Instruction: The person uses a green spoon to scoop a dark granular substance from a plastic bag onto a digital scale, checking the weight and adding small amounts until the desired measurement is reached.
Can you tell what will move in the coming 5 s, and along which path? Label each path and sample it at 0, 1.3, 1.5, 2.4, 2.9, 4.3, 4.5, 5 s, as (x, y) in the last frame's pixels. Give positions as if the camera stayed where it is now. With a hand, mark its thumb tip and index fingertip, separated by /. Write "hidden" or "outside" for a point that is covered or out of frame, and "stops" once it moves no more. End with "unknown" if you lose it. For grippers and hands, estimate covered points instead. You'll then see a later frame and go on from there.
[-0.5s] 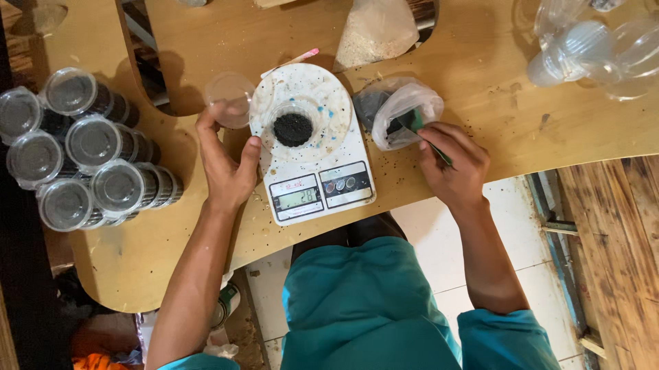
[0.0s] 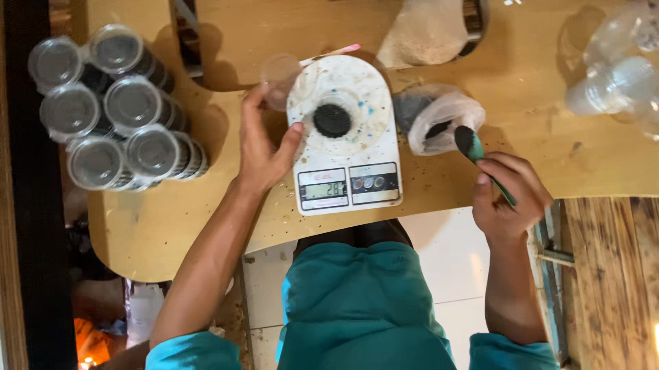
green plastic spoon: (484, 164) (393, 123) (475, 134) (451, 143) (452, 142) (443, 142) (445, 138) (462, 138)
right hand: (480, 172)/(475, 164) (394, 132)/(390, 124) (470, 138)/(469, 135) (449, 130)/(443, 120) (448, 130)/(447, 124) (432, 140)/(432, 134) (439, 137)/(438, 132) (460, 134)/(455, 134)

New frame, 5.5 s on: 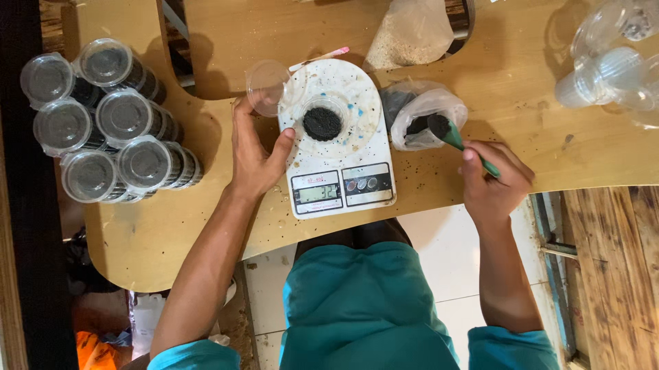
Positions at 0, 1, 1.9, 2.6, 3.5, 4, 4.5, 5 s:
green plastic spoon: (460, 144) (353, 121) hidden (437, 125) (451, 134) (363, 117) (470, 95) (469, 95)
left hand: (287, 129)/(266, 97) (288, 131)/(264, 97) (287, 129)/(263, 93) (286, 129)/(262, 95) (284, 130)/(262, 96) (287, 132)/(261, 96) (270, 126)/(238, 87) (338, 152)/(328, 112)
right hand: (466, 146)/(462, 146) (365, 141)/(354, 131) (438, 126)/(436, 118) (437, 121)/(427, 115) (463, 130)/(456, 125) (377, 116)/(367, 108) (459, 115)/(457, 100) (441, 118)/(459, 97)

